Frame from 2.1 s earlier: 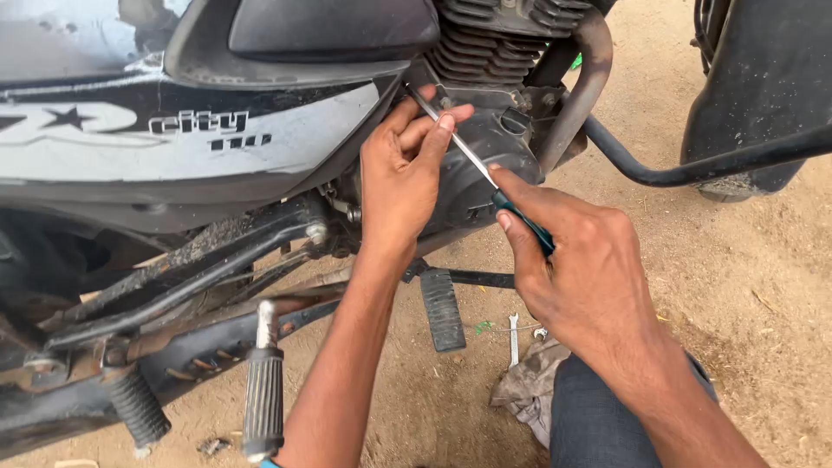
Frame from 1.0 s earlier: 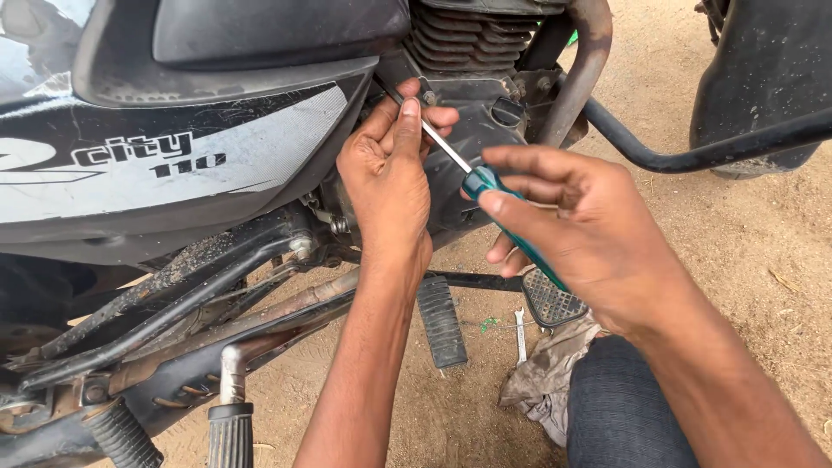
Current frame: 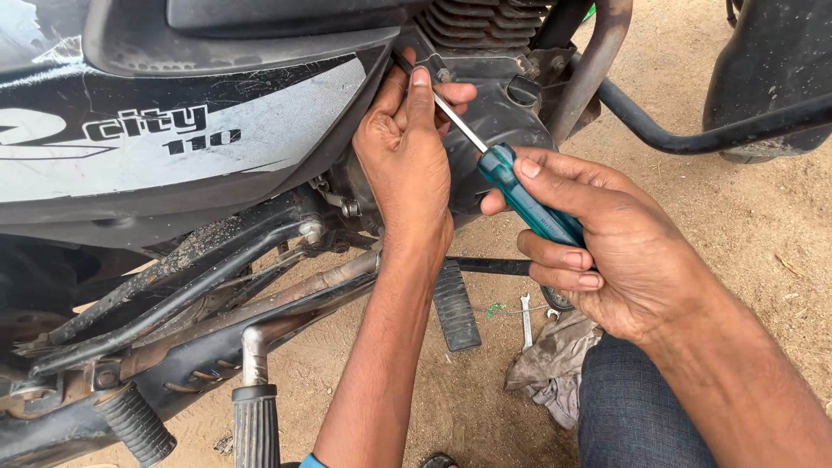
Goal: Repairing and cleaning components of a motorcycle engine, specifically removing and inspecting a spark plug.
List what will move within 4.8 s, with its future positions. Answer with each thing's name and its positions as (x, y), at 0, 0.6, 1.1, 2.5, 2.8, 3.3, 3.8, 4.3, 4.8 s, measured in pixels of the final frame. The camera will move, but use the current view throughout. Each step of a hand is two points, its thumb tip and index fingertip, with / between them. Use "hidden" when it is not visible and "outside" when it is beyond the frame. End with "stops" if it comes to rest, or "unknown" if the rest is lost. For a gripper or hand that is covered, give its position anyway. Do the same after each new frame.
green-handled screwdriver: (494, 159) (470, 150) (472, 162) (465, 185) (463, 186) (469, 194) (529, 153) (517, 41) (490, 109)
left hand: (422, 77)/(418, 48) (410, 80)/(437, 62) (403, 87)/(442, 73) (426, 118)/(455, 117) (426, 114)/(452, 111) (442, 166)/(483, 186) (478, 188)/(509, 185) (495, 309)/(497, 271) (439, 32)/(453, 27)
right hand: (533, 166)/(493, 166) (488, 200)/(479, 132) (493, 204)/(487, 172) (471, 257)/(484, 240) (500, 273)/(512, 248) (524, 244)/(527, 237) (574, 158)/(621, 122) (544, 39)/(550, 70) (478, 121)/(497, 40)

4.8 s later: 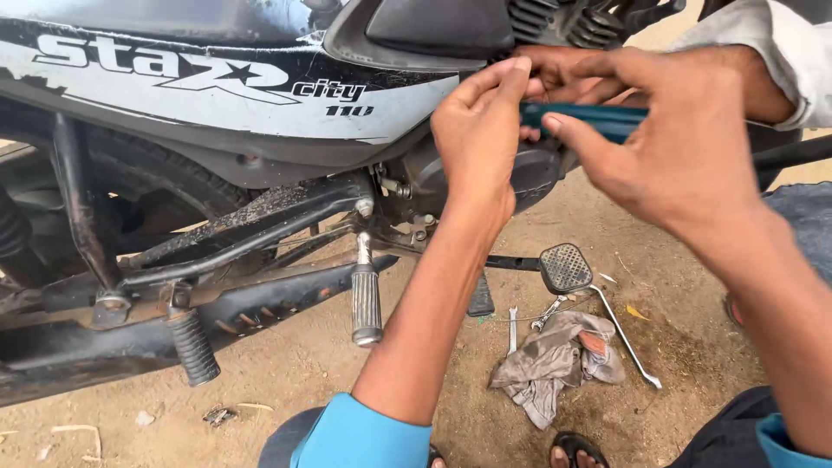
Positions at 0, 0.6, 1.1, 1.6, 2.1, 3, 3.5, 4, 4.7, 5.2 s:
green-handled screwdriver: (553, 117) (546, 190) (552, 175) (545, 168) (541, 173) (548, 163) (550, 173) (537, 192) (560, 173) (557, 174)
left hand: (523, 65)/(527, 65) (508, 110)/(495, 97) (509, 98)/(497, 87) (504, 101)/(486, 85) (502, 105)/(482, 90) (500, 106)/(483, 94) (515, 125)/(514, 123) (506, 125)/(511, 125) (502, 162)/(489, 157) (504, 168)/(491, 158)
right hand: (555, 118)/(576, 73) (561, 230)/(583, 190) (563, 212)/(579, 173) (566, 191)/(558, 168) (566, 205)/(552, 173) (564, 189)/(571, 144) (557, 194)/(583, 143) (575, 236)/(579, 238) (608, 196)/(603, 183) (606, 199)/(601, 186)

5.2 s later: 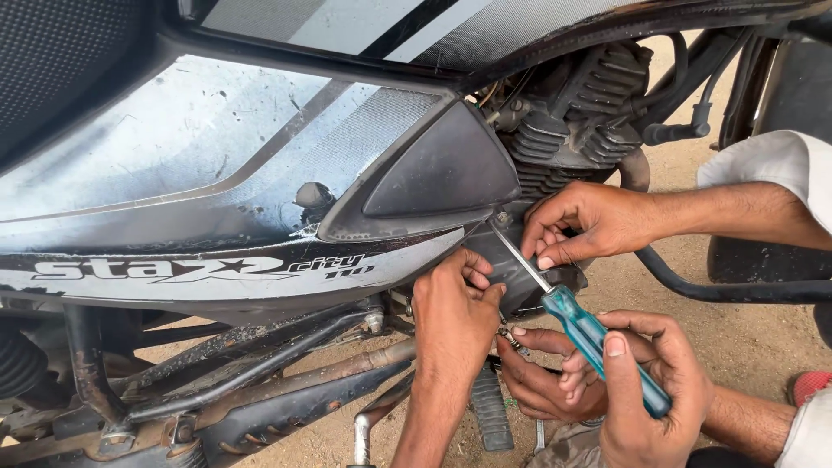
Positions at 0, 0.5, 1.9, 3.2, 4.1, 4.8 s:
green-handled screwdriver: (559, 302) (554, 299) (551, 302) (497, 306) (545, 297) (546, 297)
left hand: (500, 289)/(486, 277) (498, 289)/(484, 279) (527, 247)/(541, 283) (459, 257)/(474, 279) (513, 239)/(535, 267) (516, 236)/(534, 249)
right hand: (615, 341)/(610, 319) (606, 338)/(602, 317) (569, 349)/(585, 306) (529, 354)/(541, 311) (561, 345)/(568, 300) (566, 355)/(575, 306)

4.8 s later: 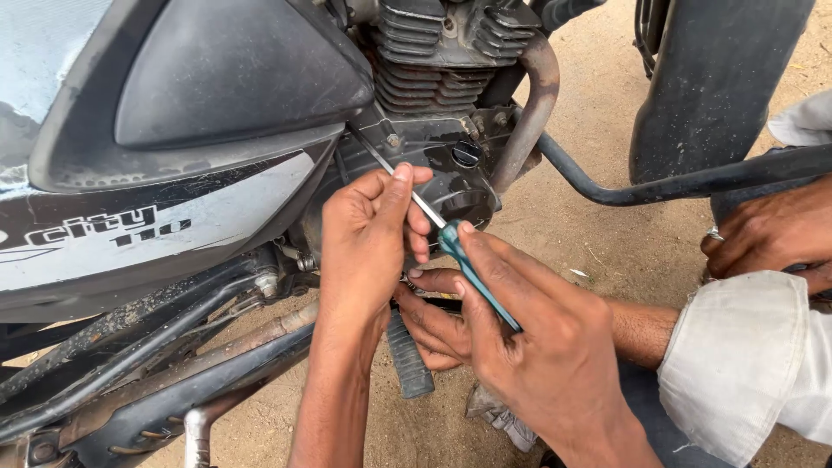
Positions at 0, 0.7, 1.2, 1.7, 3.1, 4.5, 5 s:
green-handled screwdriver: (442, 226) (423, 235) (421, 234) (415, 229) (491, 179) (480, 203) (478, 195)
left hand: (403, 162)/(432, 176) (390, 165)/(415, 178) (389, 164)/(410, 177) (390, 165)/(413, 179) (399, 159)/(425, 187) (400, 173)/(426, 191) (395, 173)/(414, 177)
right hand: (465, 287)/(467, 230) (448, 283)/(451, 233) (447, 278)/(449, 227) (448, 279)/(447, 230) (468, 257)/(480, 204) (459, 265)/(464, 224) (468, 243)/(476, 196)

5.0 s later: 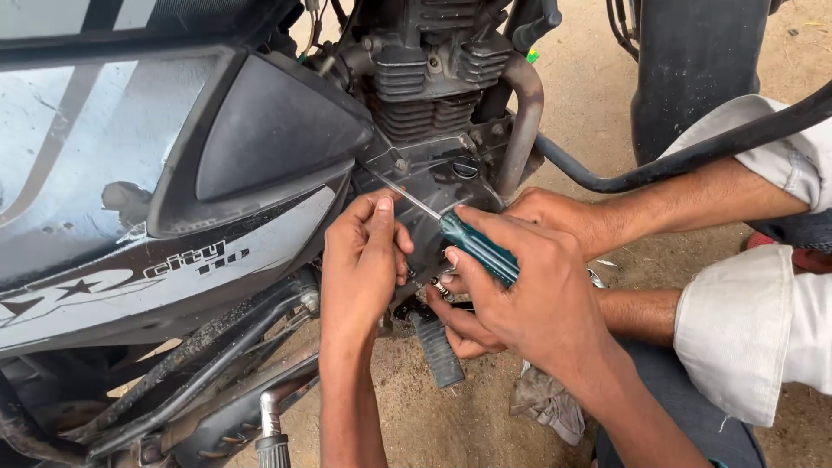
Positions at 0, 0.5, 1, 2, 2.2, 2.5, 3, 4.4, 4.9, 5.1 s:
green-handled screwdriver: (445, 224) (454, 225) (633, 364) (551, 427) stops
spark plug: (442, 289) (442, 289) (442, 289) (442, 289) (442, 289) (442, 289) (425, 294) (433, 453) outside outside
thin metal wire: hidden hidden (467, 264) (467, 264) (467, 264) (467, 264) (467, 264) (565, 382) (553, 358) (446, 349)
left hand: (390, 198)/(409, 198) (399, 224)/(380, 227) (387, 240)/(368, 245) (416, 317)/(396, 286) (412, 314)/(396, 285) (422, 317)/(399, 294) (423, 297)/(421, 276) (453, 454)/(446, 429) outside/(438, 443) outside/(427, 446)
right hand: (460, 255)/(464, 211) (483, 233)/(462, 223) (471, 289)/(452, 292) (465, 297)/(442, 292) (523, 251)/(503, 244) (525, 251)/(506, 241) (509, 246)/(490, 239) (585, 438)/(549, 402) (529, 456)/(494, 432) (467, 452)/(443, 412)

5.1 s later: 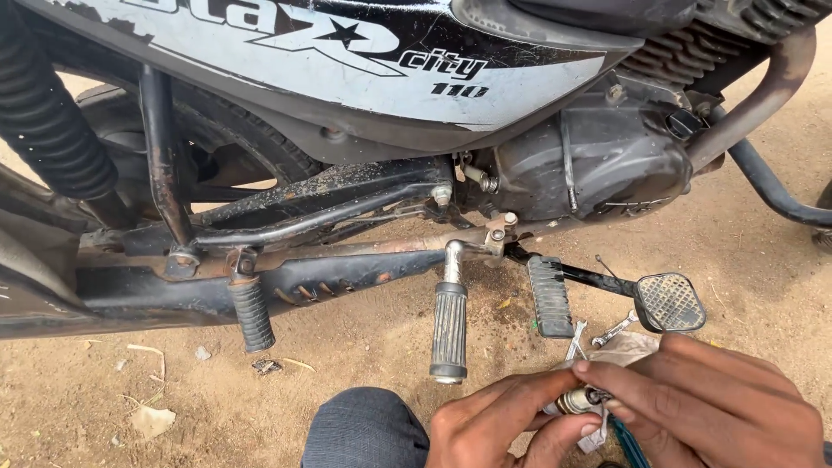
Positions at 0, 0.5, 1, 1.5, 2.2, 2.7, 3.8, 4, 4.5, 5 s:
spark plug: (576, 400) (571, 396) (519, 453) (662, 427) (569, 266) (567, 226) (572, 228) (570, 230) (580, 252) (583, 247)
thin metal wire: (621, 289) (659, 305) (745, 302) (724, 335) (655, 254) (621, 191) (647, 199) (652, 205) (622, 242) (806, 268)
left hand: (601, 422)/(582, 371) (576, 426)/(547, 375) (539, 428)/(516, 397) (668, 467)/(655, 414) (575, 268)/(568, 250) (579, 228)/(574, 216) (580, 236)/(577, 224) (579, 236)/(575, 225) (589, 257)/(586, 241) (586, 259)/(584, 232)
right hand: (608, 396)/(596, 348) (592, 403)/(579, 360) (568, 463)/(557, 451) (694, 418)/(685, 389) (680, 266)/(675, 245) (630, 201)/(627, 185) (674, 207)/(645, 186) (672, 212)/(658, 197) (647, 248)/(642, 237) (616, 254)/(604, 237)

